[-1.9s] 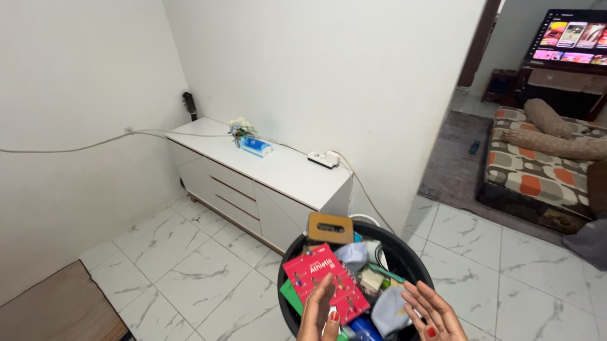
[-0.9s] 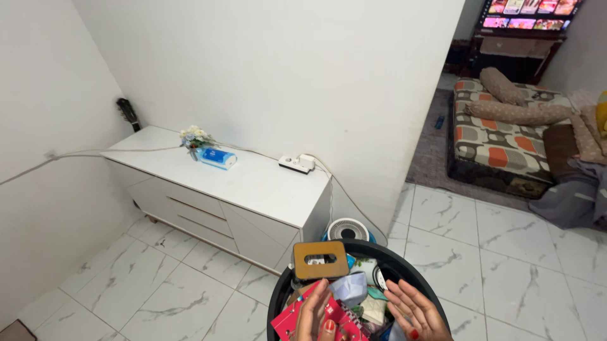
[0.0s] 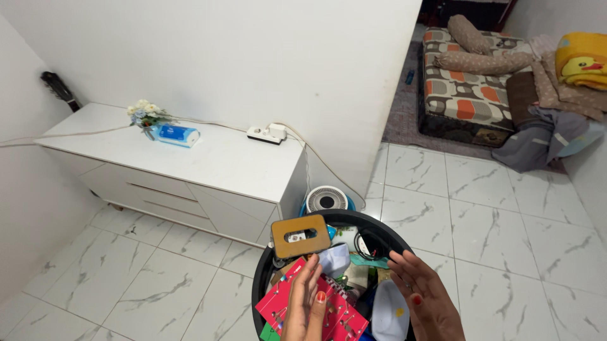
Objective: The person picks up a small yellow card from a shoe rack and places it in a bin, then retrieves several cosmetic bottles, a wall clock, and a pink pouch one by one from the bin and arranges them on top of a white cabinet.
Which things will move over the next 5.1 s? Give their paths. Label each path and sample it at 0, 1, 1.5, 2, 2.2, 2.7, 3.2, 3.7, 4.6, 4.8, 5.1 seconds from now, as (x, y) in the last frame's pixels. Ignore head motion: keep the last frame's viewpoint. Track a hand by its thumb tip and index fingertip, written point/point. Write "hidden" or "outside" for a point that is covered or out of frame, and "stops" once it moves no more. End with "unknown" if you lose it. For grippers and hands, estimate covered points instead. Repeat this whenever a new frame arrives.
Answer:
small pink bottle with white cap: hidden hidden hidden hidden hidden (384, 257) (376, 252) (349, 274) outside outside hidden
left hand: (320, 291)/(310, 260) (365, 289)/(365, 285) (364, 296)/(360, 292) (369, 293)/(363, 280) (376, 286)/(368, 276) (363, 256)/(363, 255) (349, 262)/(364, 267) (334, 281)/(361, 298) outside outside unknown
right hand: (415, 290)/(409, 255) (397, 284)/(393, 275) (397, 274)/(389, 272) (401, 271)/(392, 269) (403, 267)/(393, 264) (406, 251)/(394, 242) (397, 229)/(387, 224) (360, 240)/(347, 237) outside unknown

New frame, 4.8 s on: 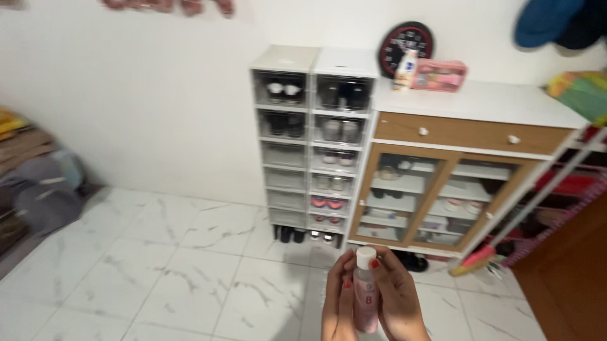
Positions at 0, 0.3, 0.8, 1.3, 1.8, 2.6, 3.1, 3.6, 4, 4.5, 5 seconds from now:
small pink bottle with white cap: (366, 292) (413, 239) (418, 138) (412, 84) (403, 74) stops
left hand: (342, 279)/(348, 254) (396, 227)/(400, 208) (407, 125)/(416, 117) (401, 74)/(408, 71) (394, 75)/(398, 72) (394, 79)/(398, 75) (394, 81)/(397, 77) (393, 83)/(395, 80) (393, 82)/(394, 82) (393, 109)/(391, 107) (401, 137)/(398, 134)
right hand: (374, 260)/(359, 251) (424, 211)/(408, 206) (430, 121)/(421, 119) (420, 70)/(414, 71) (411, 65)/(406, 64) (406, 65)/(401, 64) (411, 67)/(407, 65) (426, 72)/(418, 71) (436, 81)/(427, 80) (443, 114)/(431, 115) (446, 149)/(431, 147)

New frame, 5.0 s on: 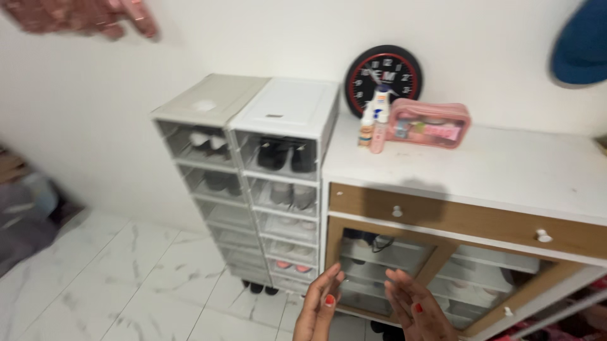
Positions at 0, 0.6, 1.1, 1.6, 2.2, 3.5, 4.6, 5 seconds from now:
left hand: (326, 293)/(334, 270) outside unknown
right hand: (418, 300)/(401, 279) outside unknown

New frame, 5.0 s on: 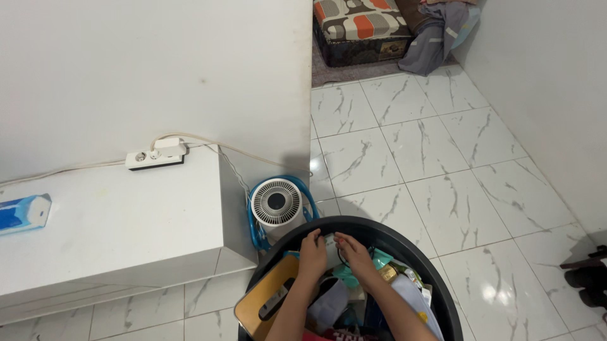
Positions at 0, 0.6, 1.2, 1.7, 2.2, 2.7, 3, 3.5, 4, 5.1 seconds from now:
white jar with green leaf print: (330, 250) (331, 246) (332, 245) (346, 237) (357, 276) (381, 338) outside outside outside outside
left hand: (320, 237)/(319, 230) (325, 252)/(322, 229) (329, 256)/(322, 228) (357, 257)/(335, 220) (372, 311)/(345, 258) outside/(361, 323) outside outside outside unknown
right hand: (342, 240)/(336, 235) (346, 242)/(341, 238) (348, 241)/(341, 239) (371, 246)/(365, 232) (397, 281)/(379, 265) outside/(410, 333) outside outside outside outside

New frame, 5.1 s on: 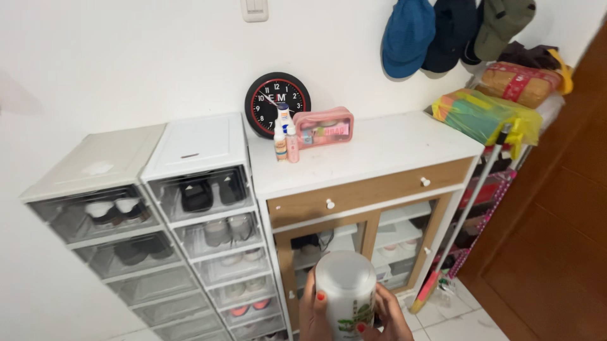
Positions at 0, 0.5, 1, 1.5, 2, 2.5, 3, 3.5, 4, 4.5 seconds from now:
white jar with green leaf print: (346, 295) (356, 184) (347, 141) (344, 141) (334, 147) (333, 148) (328, 143) (314, 143) stops
left hand: (319, 289)/(327, 262) (336, 176)/(342, 170) (331, 134)/(338, 132) (327, 140)/(333, 138) (319, 145)/(323, 143) (317, 154)/(318, 152) (313, 157)/(313, 154) (304, 157)/(302, 154) (302, 165)/(300, 165) (301, 187)/(303, 185)
right hand: (363, 320)/(375, 284) (360, 209)/(368, 183) (350, 162)/(356, 145) (346, 164)/(351, 145) (335, 166)/(341, 146) (337, 163)/(344, 148) (335, 149)/(338, 143) (319, 153)/(326, 143) (316, 152)/(323, 142) (334, 166)/(332, 163)

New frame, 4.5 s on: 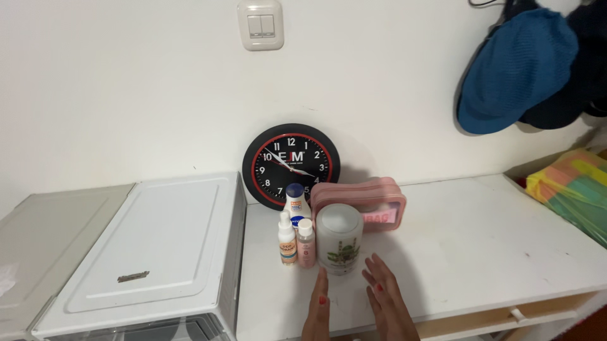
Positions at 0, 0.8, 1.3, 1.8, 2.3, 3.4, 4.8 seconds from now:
left hand: (320, 291)/(324, 271) outside unknown
right hand: (379, 280)/(375, 258) outside unknown

